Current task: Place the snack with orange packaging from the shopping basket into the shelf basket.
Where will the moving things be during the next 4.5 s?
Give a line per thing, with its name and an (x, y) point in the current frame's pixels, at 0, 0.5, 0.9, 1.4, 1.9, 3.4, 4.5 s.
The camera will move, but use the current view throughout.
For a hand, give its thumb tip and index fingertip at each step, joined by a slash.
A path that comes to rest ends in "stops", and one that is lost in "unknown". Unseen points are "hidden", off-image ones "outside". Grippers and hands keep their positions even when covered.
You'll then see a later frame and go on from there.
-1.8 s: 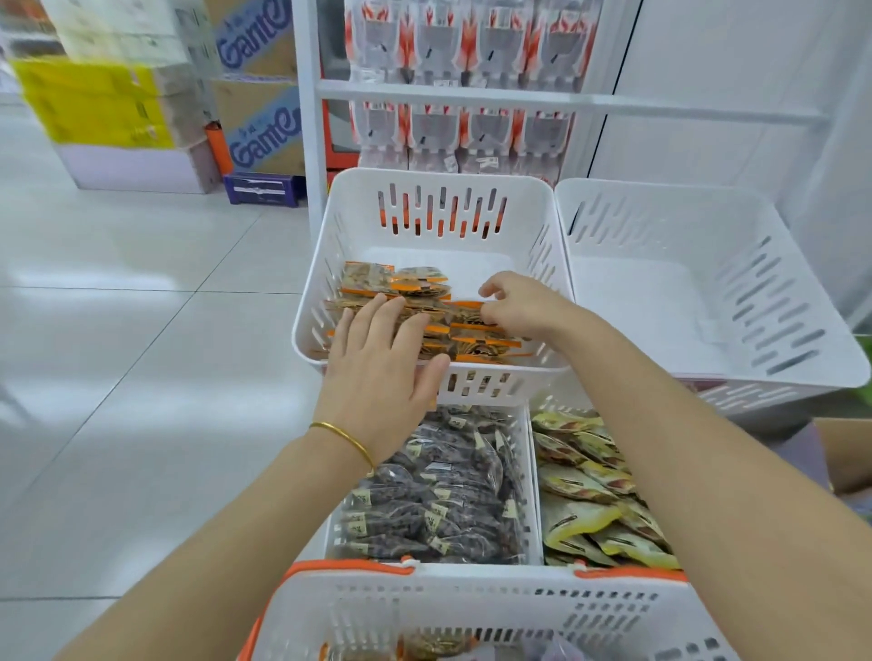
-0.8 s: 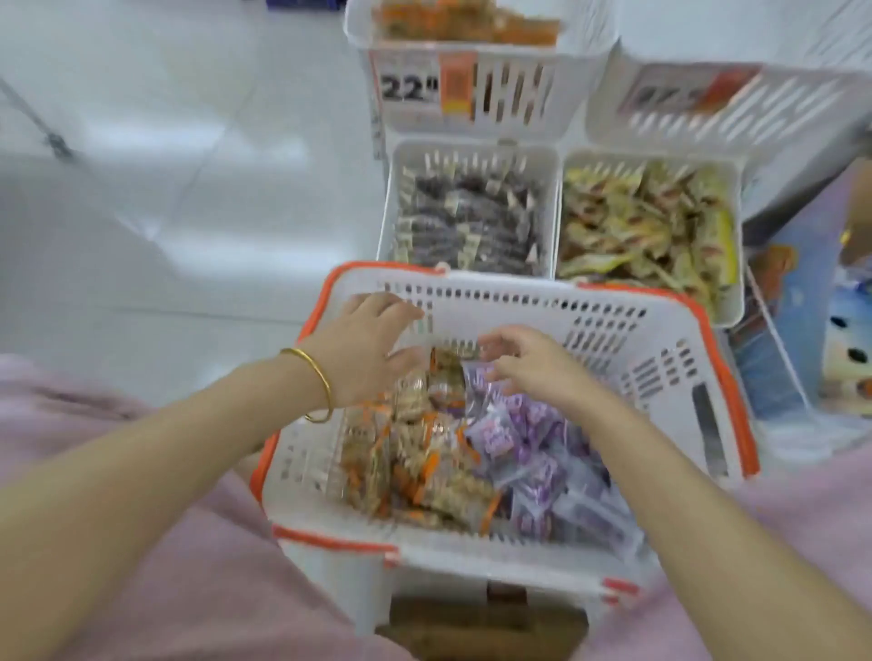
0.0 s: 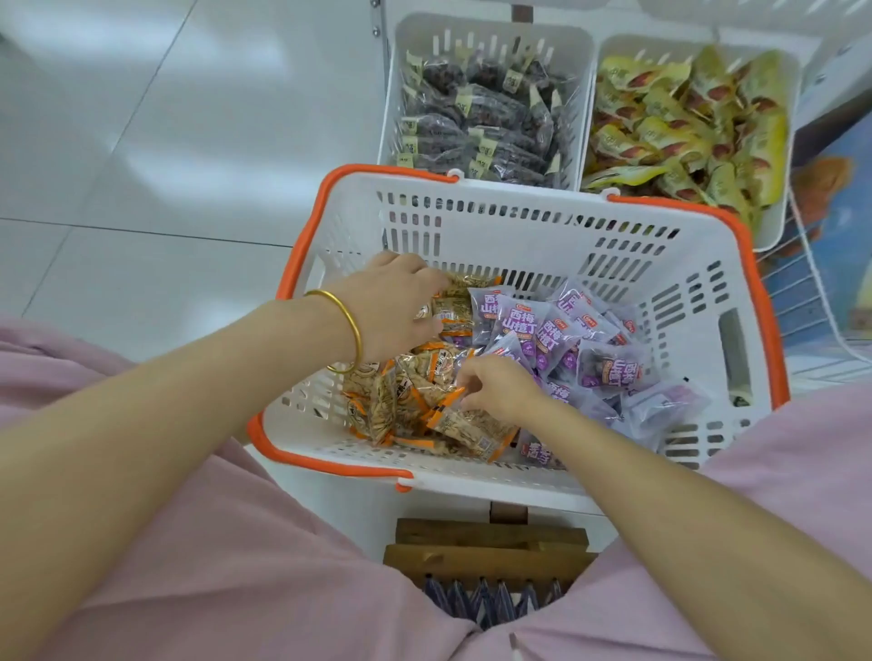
orange-edged clear snack packet: (473, 427) (549, 307) (605, 142) (680, 102) outside hidden hidden
orange-edged clear snack packet: (456, 275) (501, 228) (546, 182) (550, 125) (573, 20) hidden hidden
left hand: (443, 314)/(450, 271) (507, 256)/(494, 194) (594, 213)/(580, 155) (577, 134)/(572, 110) (622, 62)/outside outside (356, 276)/(366, 234)
right hand: (459, 402)/(463, 390) (549, 269)/(558, 274) (625, 113)/(590, 150) (659, 87)/(687, 93) outside outside (365, 316)/(382, 331)

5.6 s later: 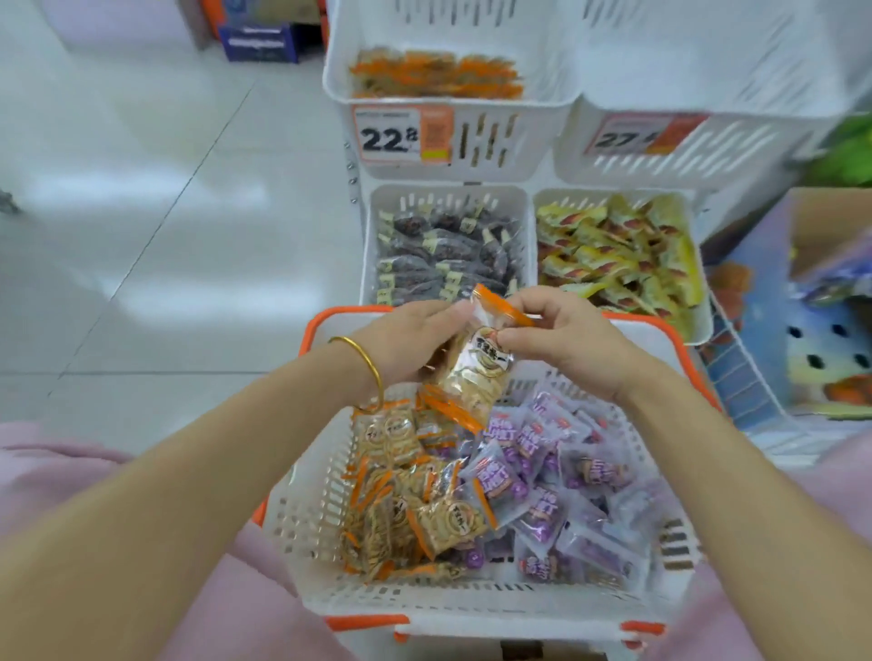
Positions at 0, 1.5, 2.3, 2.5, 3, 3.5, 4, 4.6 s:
orange-edged clear snack packet: (476, 361) outside (369, 19) (370, 18) (370, 18) (370, 18) (370, 18) (375, 9)
left hand: (475, 303)/(473, 333) (377, 64)/(360, 38) (378, 59)/(375, 65) (378, 56)/(377, 64) (379, 55)/(378, 61) (378, 50)/(378, 59) (378, 52)/(378, 55) (375, 46)/(378, 52)
right hand: (492, 344)/(504, 337) outside (395, 33)/(379, 11) (405, 13)/outside (432, 34)/(417, 38) (359, 51)/(376, 12) (378, 33)/(376, 2) (387, 0)/(381, 13)

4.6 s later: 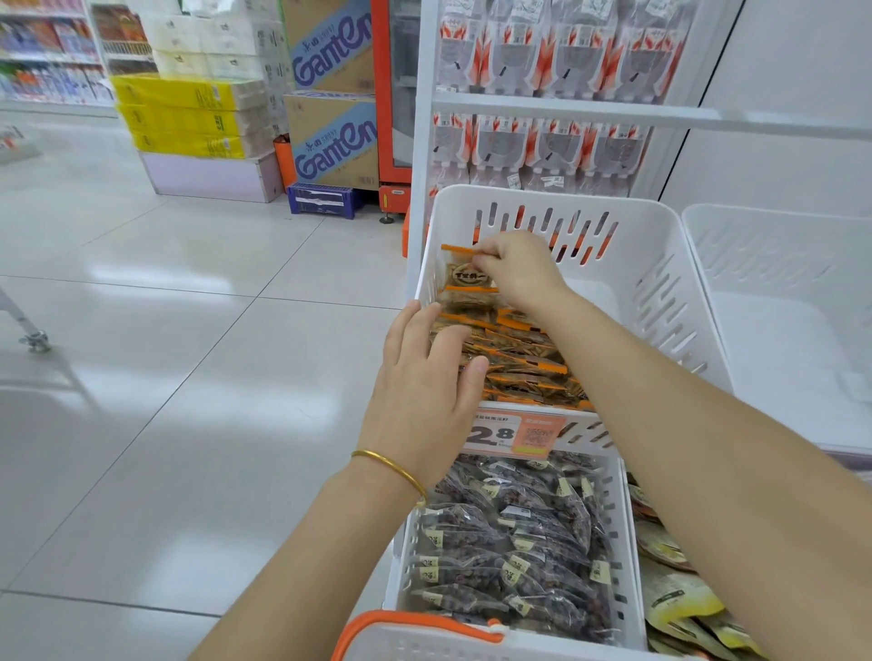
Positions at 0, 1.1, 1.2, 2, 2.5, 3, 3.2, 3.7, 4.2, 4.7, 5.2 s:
left hand: (481, 353)/(472, 327) (481, 350)/(470, 323) (481, 350)/(472, 324) (482, 353)/(471, 329) (478, 355)/(471, 332) (478, 351)/(472, 326) (478, 352)/(475, 325) (497, 454)/(473, 424) outside outside outside
right hand: (477, 251)/(466, 258) (449, 256)/(464, 284) (454, 290)/(456, 276) (461, 295)/(470, 285) (471, 261)/(480, 273) (456, 267)/(471, 231) (477, 262)/(453, 253) (625, 373)/(580, 292) outside outside outside

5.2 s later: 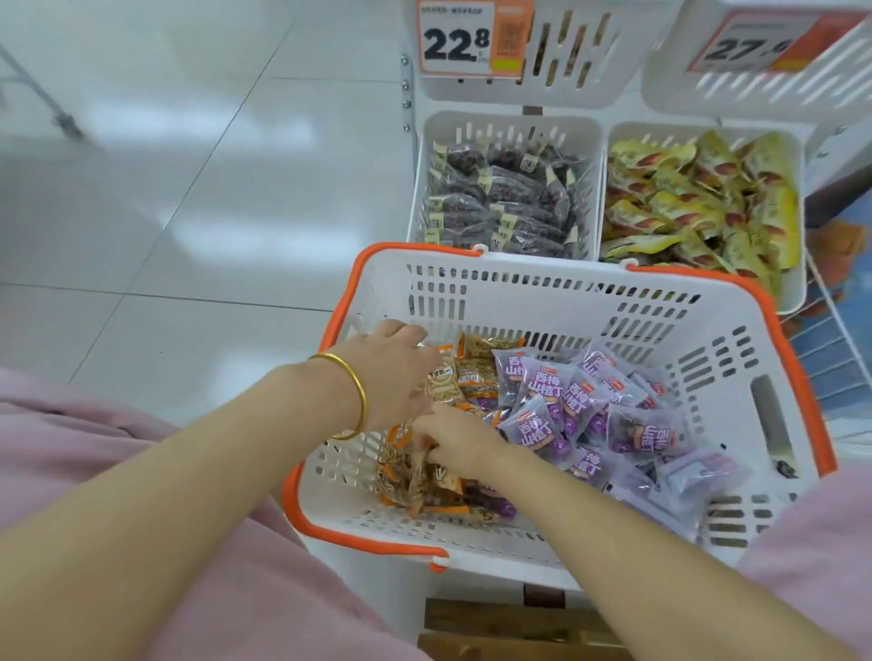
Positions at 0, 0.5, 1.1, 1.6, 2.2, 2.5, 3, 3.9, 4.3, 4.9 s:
orange-edged clear snack packet: (433, 457) (684, 309) (675, 283) (674, 265) (671, 233) (640, 224) outside outside stops
orange-edged clear snack packet: (437, 375) (576, 297) (558, 253) (616, 209) (622, 193) (598, 201) hidden hidden hidden hidden
left hand: (434, 392)/(442, 352) (627, 285)/(598, 271) (556, 220)/(550, 224) (600, 227)/(601, 207) (669, 195)/(603, 154) (653, 242)/(592, 107) outside outside outside (422, 356)/(432, 316)
right hand: (432, 452)/(419, 448) (635, 283)/(616, 221) (660, 232)/(667, 218) (671, 212)/(692, 199) (657, 184)/(676, 169) (646, 157)/(663, 139) outside outside outside (476, 424)/(472, 416)

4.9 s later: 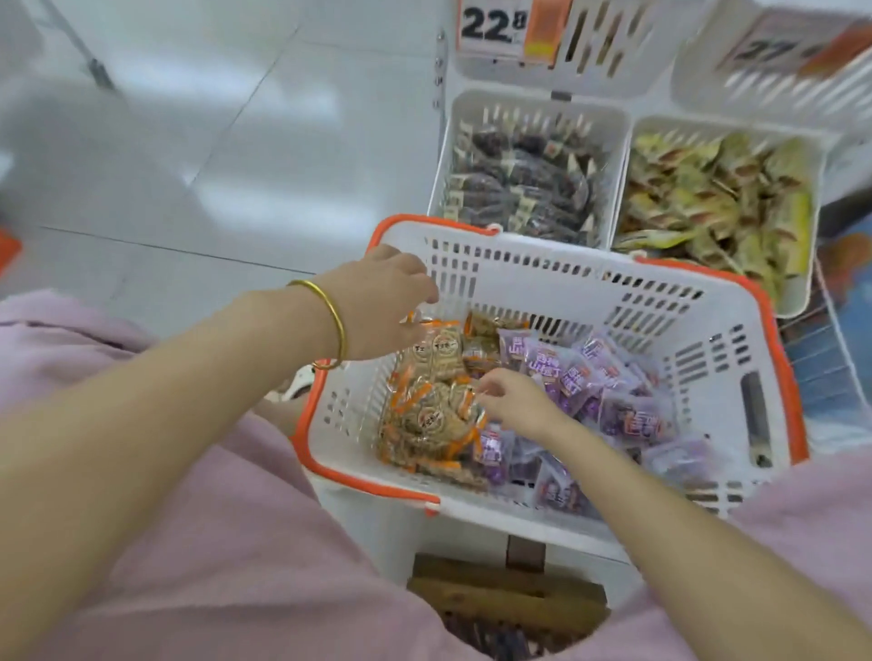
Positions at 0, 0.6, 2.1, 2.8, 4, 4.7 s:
orange-edged clear snack packet: (436, 416) (454, 393) (618, 152) outside outside hidden
left hand: (435, 320)/(446, 285) (439, 316)/(447, 283) (603, 168)/(622, 15) outside outside (437, 321)/(446, 285)
right hand: (477, 394)/(473, 387) (445, 383)/(461, 376) (627, 141)/(610, 102) outside outside (503, 369)/(493, 354)

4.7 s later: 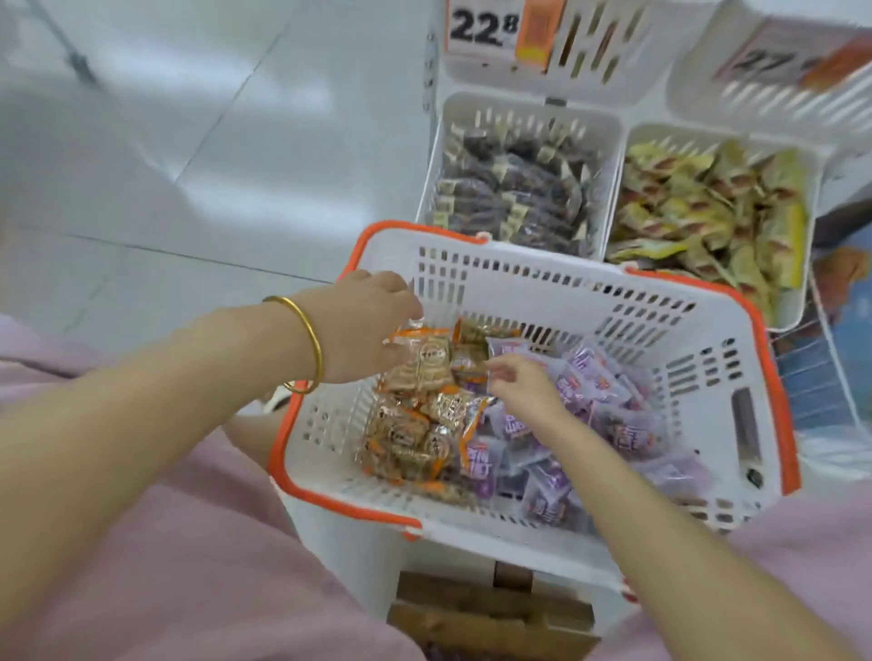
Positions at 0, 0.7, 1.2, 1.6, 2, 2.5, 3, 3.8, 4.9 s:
orange-edged clear snack packet: (426, 357) (393, 338) (447, 314) (586, 239) outside outside outside hidden hidden
left hand: (420, 339)/(432, 300) (366, 330)/(373, 302) (439, 324)/(428, 266) (543, 279)/(522, 240) (622, 132)/(625, 40) outside outside (405, 351)/(413, 311) (433, 346)/(437, 320)
right hand: (492, 382)/(482, 366) (398, 357)/(406, 330) (438, 315)/(466, 316) (553, 225)/(555, 198) (624, 63)/(626, 20) outside outside (468, 381)/(459, 368) (458, 392)/(473, 402)

